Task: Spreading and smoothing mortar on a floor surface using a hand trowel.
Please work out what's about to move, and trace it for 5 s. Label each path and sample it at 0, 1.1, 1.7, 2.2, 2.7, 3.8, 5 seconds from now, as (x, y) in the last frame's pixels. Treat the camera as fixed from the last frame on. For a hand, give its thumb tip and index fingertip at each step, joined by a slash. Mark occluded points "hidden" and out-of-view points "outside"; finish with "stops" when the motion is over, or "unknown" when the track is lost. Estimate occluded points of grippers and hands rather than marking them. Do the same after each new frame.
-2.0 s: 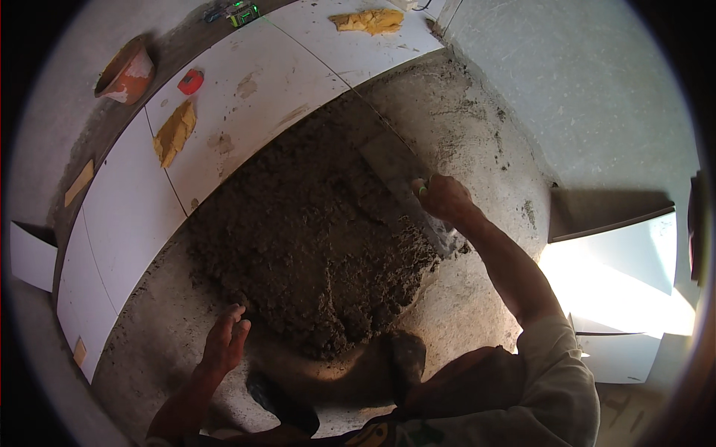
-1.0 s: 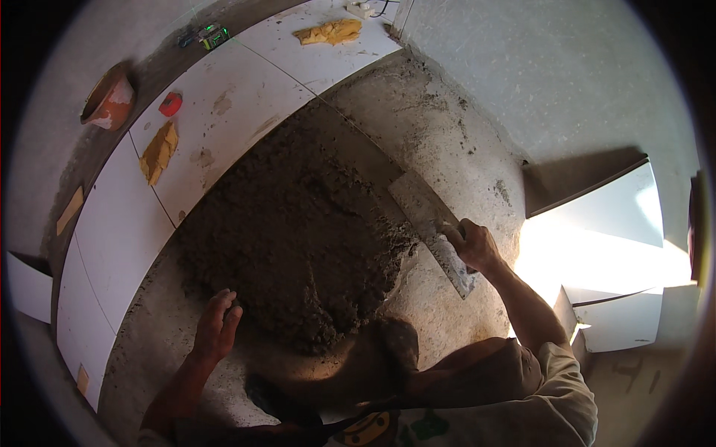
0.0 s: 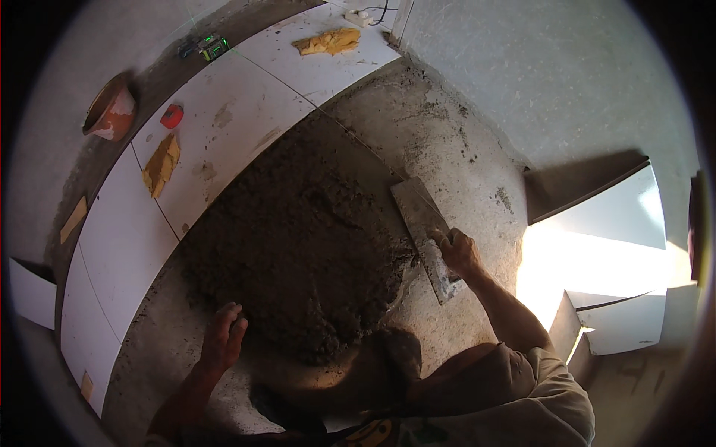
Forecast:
rectangular steel hand trowel: (428, 239) (336, 221) (374, 271) (302, 282) (348, 324) (325, 211) (243, 283)
left hand: (242, 323)/(238, 307) (239, 339)/(232, 324) (238, 328)/(232, 312) (229, 328)/(222, 313) (206, 335)/(201, 321) (191, 322)/(184, 308) (184, 301)/(186, 294)
right hand: (436, 233)/(448, 245) (341, 211)/(355, 208) (389, 270)/(403, 268) (308, 277)/(325, 273) (355, 335)/(358, 317) (322, 208)/(345, 194) (241, 284)/(259, 269)

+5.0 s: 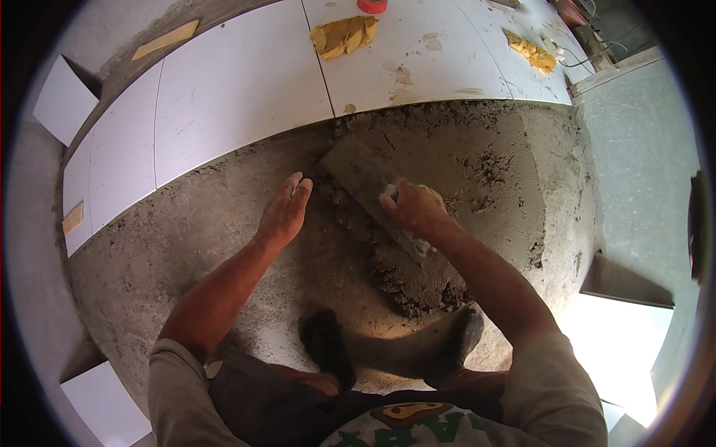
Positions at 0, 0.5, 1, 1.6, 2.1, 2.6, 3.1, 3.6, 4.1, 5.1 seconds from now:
rectangular steel hand trowel: (380, 199) (360, 245) (335, 201) (330, 218) (394, 186) (380, 199) (507, 182) (478, 275) (452, 328) (458, 172)
left hand: (305, 180)/(294, 173) (283, 174)/(273, 167) (273, 159)/(264, 154) (265, 160)/(260, 152) unknown
right hand: (383, 200)/(402, 195) (368, 240)/(386, 245) (339, 192)/(353, 207) (342, 204)/(361, 210) (395, 186)/(414, 181) (383, 204)/(400, 200) (508, 178)/(520, 184) (481, 273)/(491, 280) (459, 340)/(467, 336) (461, 192)/(465, 183)

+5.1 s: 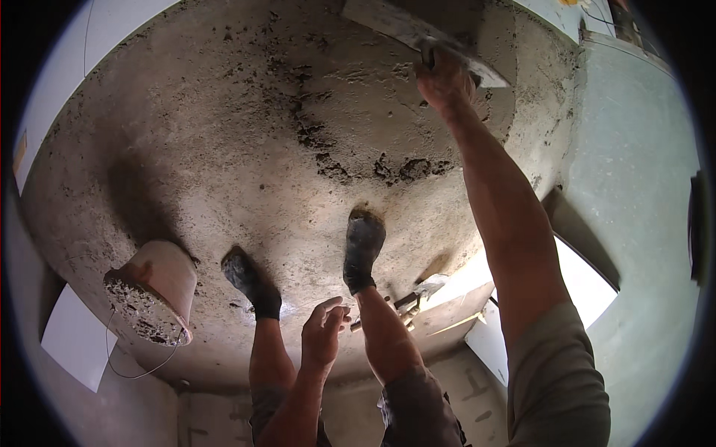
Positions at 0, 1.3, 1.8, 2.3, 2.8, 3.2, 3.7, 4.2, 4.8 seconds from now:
rectangular steel hand trowel: (423, 41) (444, 122) (349, 142) (383, 129) (351, 52) (358, 173) (319, 203) (121, 249) (172, 296)
left hand: (336, 308)/(339, 301) (327, 297)/(334, 290) (303, 293)/(316, 286) (290, 292)/(307, 284) (333, 302)/(339, 293) (332, 295)/(337, 289) (264, 314)/(265, 300) (183, 345)/(200, 348) (186, 354)/(205, 348)
right hand: (420, 62)/(429, 56) (415, 125)/(423, 140) (323, 147)/(347, 153) (366, 150)/(385, 145) (354, 62)/(372, 46) (364, 180)/(378, 172) (335, 235)/(354, 214) (144, 276)/(127, 253) (183, 318)/(179, 304)

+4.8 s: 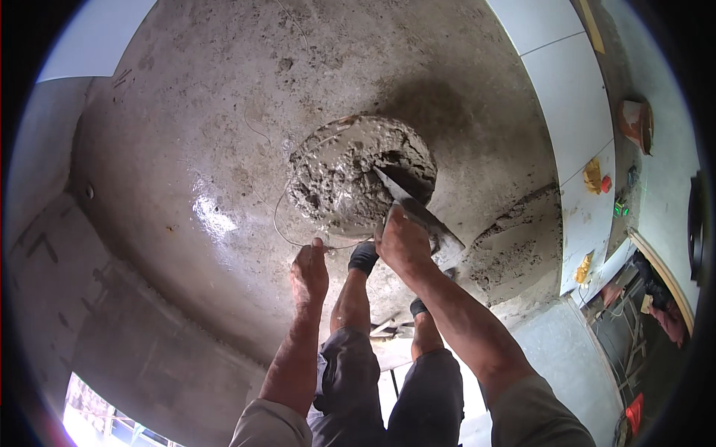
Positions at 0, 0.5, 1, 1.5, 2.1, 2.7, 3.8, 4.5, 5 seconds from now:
rectangular steel hand trowel: (420, 218) (407, 226) (372, 238) (388, 234) (486, 303) (505, 288) (516, 248) (489, 249) (532, 260)
left hand: (318, 241)/(325, 251) (312, 249)/(317, 256) (331, 264)/(332, 268) (353, 286)/(354, 286) (461, 292)/(449, 287) (505, 244)/(501, 236) (445, 232)/(450, 218) unknown
right hand: (381, 226)/(397, 220) (378, 224)/(390, 221) (363, 226)/(365, 236) (388, 253)/(390, 243) (478, 312)/(481, 308) (489, 294)/(499, 291) (513, 252)/(517, 251) (485, 252)/(489, 251) (535, 259)/(533, 262)

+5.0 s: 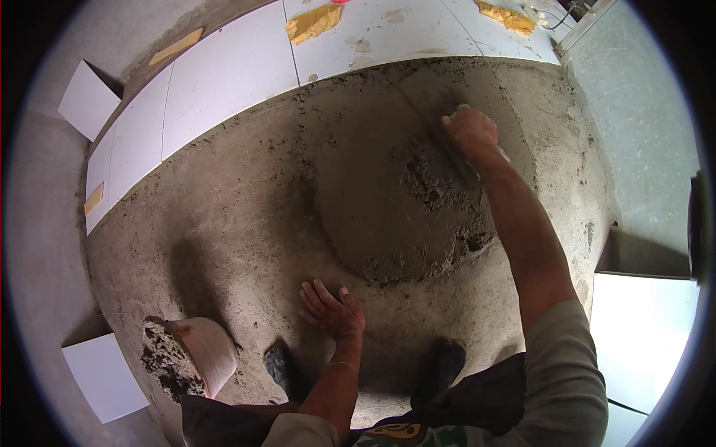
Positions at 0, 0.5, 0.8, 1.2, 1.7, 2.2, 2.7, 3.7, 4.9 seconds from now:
rectangular steel hand trowel: (450, 125) (389, 203) (459, 145) (469, 139) (380, 224) (439, 204) (495, 153) (359, 214) (354, 284)
left hand: (344, 290)/(314, 281) (341, 290)/(312, 282) (339, 291)/(311, 282) (354, 289)/(325, 275) (348, 283)/(325, 267) (343, 282)/(318, 266) (342, 284)/(317, 268) (328, 267)/(313, 256) (240, 233)/(247, 226)
right hand: (445, 120)/(458, 122) (384, 217)/(398, 208) (455, 138)/(469, 140) (461, 121)/(472, 145) (381, 231)/(394, 219) (437, 217)/(451, 210) (495, 146)/(507, 152) (364, 249)/(378, 253) (321, 300)/(348, 290)

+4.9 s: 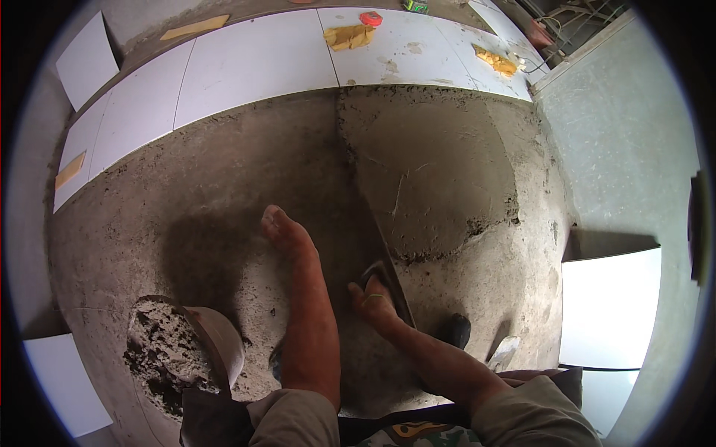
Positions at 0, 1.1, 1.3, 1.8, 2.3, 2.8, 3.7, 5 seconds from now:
rectangular steel hand trowel: (380, 266) (449, 191) (348, 208) (163, 284) (165, 324) (194, 347) (502, 238) (515, 218)
left hand: (275, 207)/(274, 205) (189, 247)/(179, 230) (149, 289)/(139, 279) (139, 358)/(148, 362) (116, 364)/(134, 359) (107, 367)/(119, 354) (371, 265)/(353, 248) (369, 277)/(355, 279)
right hand: (349, 282)/(370, 274) (462, 175)/(457, 190) (358, 205)/(369, 212) (181, 314)/(175, 292) (180, 361)/(184, 338) (193, 360)/(207, 346) (508, 244)/(510, 244) (526, 239)/(527, 233)

